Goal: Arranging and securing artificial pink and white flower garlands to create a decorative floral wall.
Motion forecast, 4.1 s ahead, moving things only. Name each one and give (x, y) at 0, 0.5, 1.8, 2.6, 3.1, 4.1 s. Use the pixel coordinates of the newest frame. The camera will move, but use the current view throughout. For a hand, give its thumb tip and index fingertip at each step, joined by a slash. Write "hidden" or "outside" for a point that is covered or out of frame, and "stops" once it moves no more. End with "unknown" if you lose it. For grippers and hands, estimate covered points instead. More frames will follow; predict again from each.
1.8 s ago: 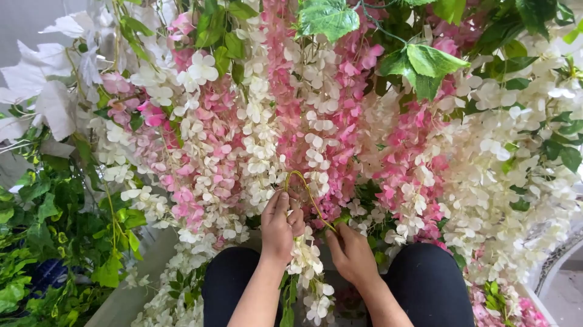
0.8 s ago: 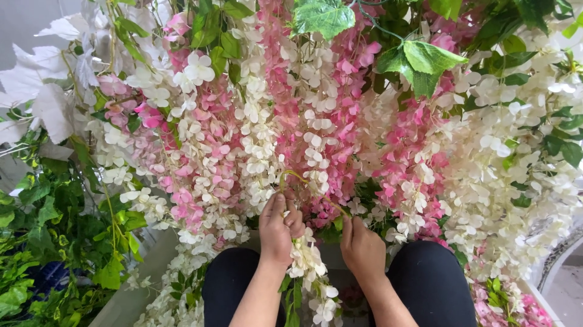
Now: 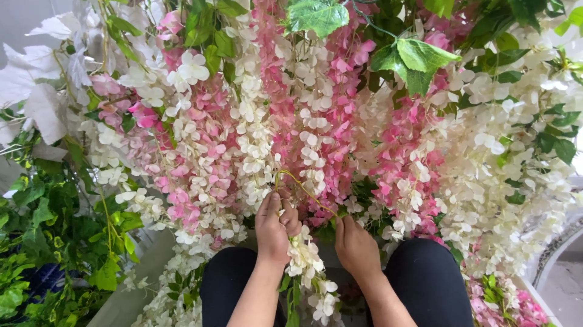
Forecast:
white wisteria garland with yellow-green stem: (304, 257) (305, 257) (320, 267) (326, 274) (334, 280) (325, 284)
left hand: (274, 194)/(286, 196) (275, 195)/(286, 196) (299, 203)/(307, 211) (313, 208)/(326, 215) (330, 216)/(339, 222) (333, 221)/(341, 228)
right hand: (337, 223)/(343, 230) (338, 222)/(344, 233) (339, 221)/(343, 233) (343, 218)/(345, 223) (347, 215)/(347, 227) (352, 217)/(353, 203)

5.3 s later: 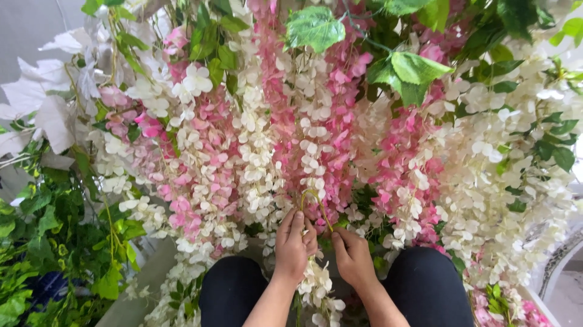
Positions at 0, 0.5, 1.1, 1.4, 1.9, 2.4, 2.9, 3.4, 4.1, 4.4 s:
white wisteria garland with yellow-green stem: (316, 278) (312, 279) (309, 286) (312, 288) (318, 292) (313, 299) (319, 297) (314, 273) (292, 246) (267, 218)
left hand: (298, 214)/(310, 219) (300, 213)/(311, 218) (316, 223)/(326, 230) (321, 226)/(331, 234) (336, 237)/(346, 237) (334, 237)/(345, 238) (338, 240)/(346, 246) (302, 209)/(313, 209) (254, 160)/(273, 159) (203, 96)/(241, 98)
right hand: (335, 238)/(329, 236) (336, 231)/(323, 241) (348, 230)/(349, 257) (352, 227)/(350, 250) (362, 223)/(363, 248) (364, 221)/(361, 243) (370, 222)/(363, 235) (336, 231)/(325, 230) (316, 218)/(313, 198) (293, 191)/(297, 153)

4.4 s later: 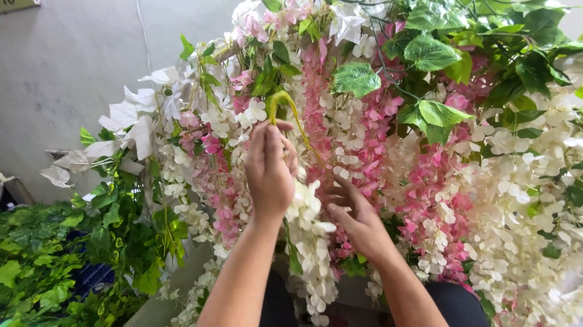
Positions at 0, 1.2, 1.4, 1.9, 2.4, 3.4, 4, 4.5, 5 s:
white wisteria garland with yellow-green stem: (307, 223) (273, 122) (267, 116) (274, 97) (280, 106) (296, 126) (303, 134) (300, 142) (299, 167)
left hand: (269, 128)/(295, 130) outside outside outside outside (292, 8)/(301, 7) (285, 29)/(289, 37) (294, 39)/(281, 42) (280, 117)/(273, 101)
right hand: (329, 208)/(333, 176) (324, 20)/(281, 20) (311, 11)/(280, 10) outside (297, 7)/outside (285, 3)/(285, 9) (279, 18)/(285, 29) (267, 34)/(277, 38) (307, 123)/(322, 108)

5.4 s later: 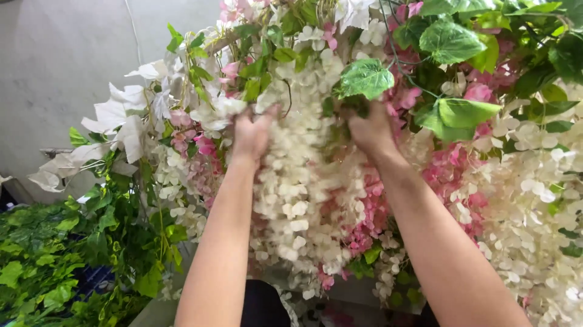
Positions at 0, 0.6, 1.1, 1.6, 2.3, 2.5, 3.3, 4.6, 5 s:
white wisteria garland with yellow-green stem: (299, 168) (305, 167) (323, 182) (296, 171) hidden hidden hidden hidden hidden
left hand: (278, 107)/(268, 108) (268, 134)/(256, 133) (328, 163)/(329, 154) (330, 179)/(322, 186) (370, 170)/(332, 160) (373, 175)/(350, 164) (347, 212)/(351, 211) (341, 263)/(331, 248) (255, 199)/(260, 201)
right hand: (345, 114)/(344, 107) (336, 133)/(361, 125) (334, 148)/(332, 138) (378, 159)/(372, 168) (399, 173)/(399, 178) (402, 177)/(406, 194) (404, 214)/(410, 201) (414, 271)/(401, 272) (357, 240)/(342, 242)

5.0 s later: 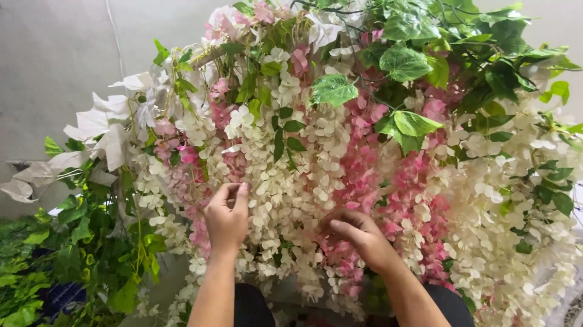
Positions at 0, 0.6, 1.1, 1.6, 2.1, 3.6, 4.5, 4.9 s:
left hand: (243, 186)/(248, 189) (223, 200)/(211, 192) (181, 208)/(193, 210) (160, 191)/(217, 182) (144, 192)/(203, 176) (192, 196)/(195, 185) (201, 195)/(199, 191) (218, 200)/(216, 196)
right hand: (336, 223)/(322, 225) (245, 189)/(267, 192) (290, 194)/(287, 203) (283, 204)/(267, 209) (270, 211)/(285, 201) (251, 207)/(268, 192) (214, 217)/(220, 197) (221, 207)/(227, 188)

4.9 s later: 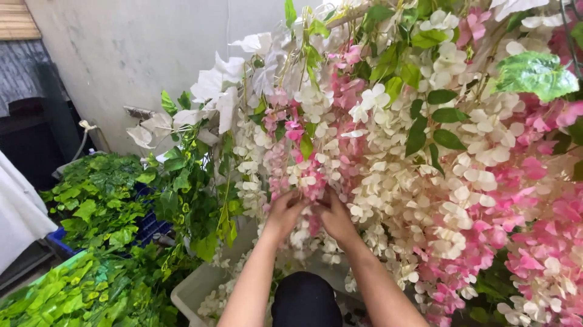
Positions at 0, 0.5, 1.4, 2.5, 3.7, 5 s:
left hand: (309, 200)/(305, 194) (265, 199)/(269, 202) (287, 224)/(279, 223) (336, 201)/(311, 181) (352, 204)/(339, 186) (359, 204)/(349, 194)
right hand: (312, 209)/(318, 188) (345, 197)/(344, 201) (302, 238)/(297, 232) (358, 215)/(372, 209) (356, 213)/(357, 213) (383, 216)/(387, 210)

